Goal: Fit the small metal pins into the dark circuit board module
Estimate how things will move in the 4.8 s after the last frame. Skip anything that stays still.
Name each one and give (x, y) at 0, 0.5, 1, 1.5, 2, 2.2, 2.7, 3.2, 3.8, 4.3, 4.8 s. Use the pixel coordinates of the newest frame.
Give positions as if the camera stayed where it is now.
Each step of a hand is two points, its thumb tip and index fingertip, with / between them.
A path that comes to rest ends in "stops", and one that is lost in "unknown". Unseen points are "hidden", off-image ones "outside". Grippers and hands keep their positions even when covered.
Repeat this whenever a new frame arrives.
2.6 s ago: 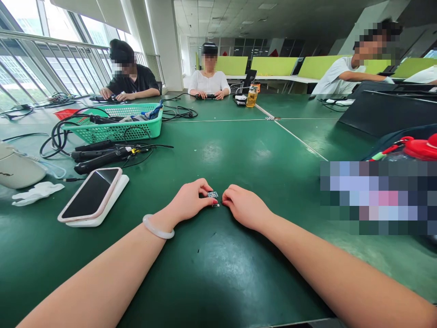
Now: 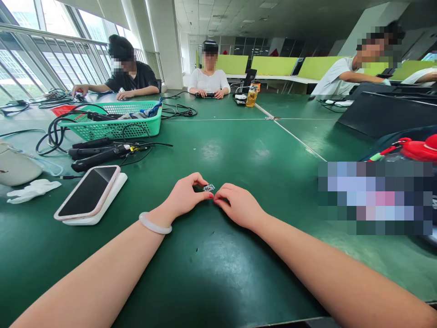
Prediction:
small dark circuit board module: (209, 188) (211, 191) (211, 190) (211, 191) (213, 197) (214, 197) (213, 199) (213, 192) (201, 189) hidden hidden
small metal pin piece: (217, 204) (217, 204) (223, 205) (223, 208) (225, 204) (226, 200) (219, 198) (220, 194) hidden hidden hidden
left hand: (212, 194)/(206, 187) (217, 200)/(208, 192) (216, 197)/(207, 189) (217, 198)/(208, 191) (218, 205)/(212, 195) (218, 206)/(213, 196) (218, 208)/(211, 198) (217, 199)/(214, 191) (201, 191)/(206, 184) (144, 180)/(150, 176) (150, 176)/(153, 174)
right hand: (217, 199)/(216, 203) (220, 193)/(219, 197) (225, 207)/(224, 204) (222, 205)/(221, 209) (230, 201)/(230, 205) (231, 197)/(231, 202) (222, 197)/(220, 201) (219, 197)/(219, 196) (217, 202)/(218, 202) (224, 195)/(227, 205) (225, 196)/(227, 206)

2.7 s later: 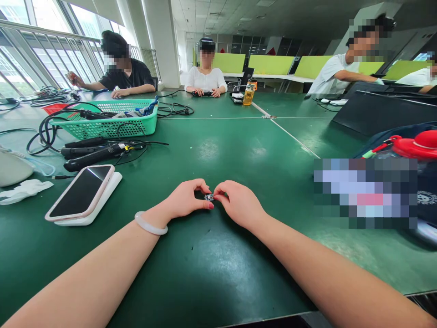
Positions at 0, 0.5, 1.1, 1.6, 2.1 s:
small dark circuit board module: (208, 198) (209, 191) (196, 188) hidden hidden
left hand: (213, 206)/(207, 197) (212, 197)/(209, 189) (196, 190)/(202, 183) (139, 180)/(145, 176) (145, 176)/(148, 173)

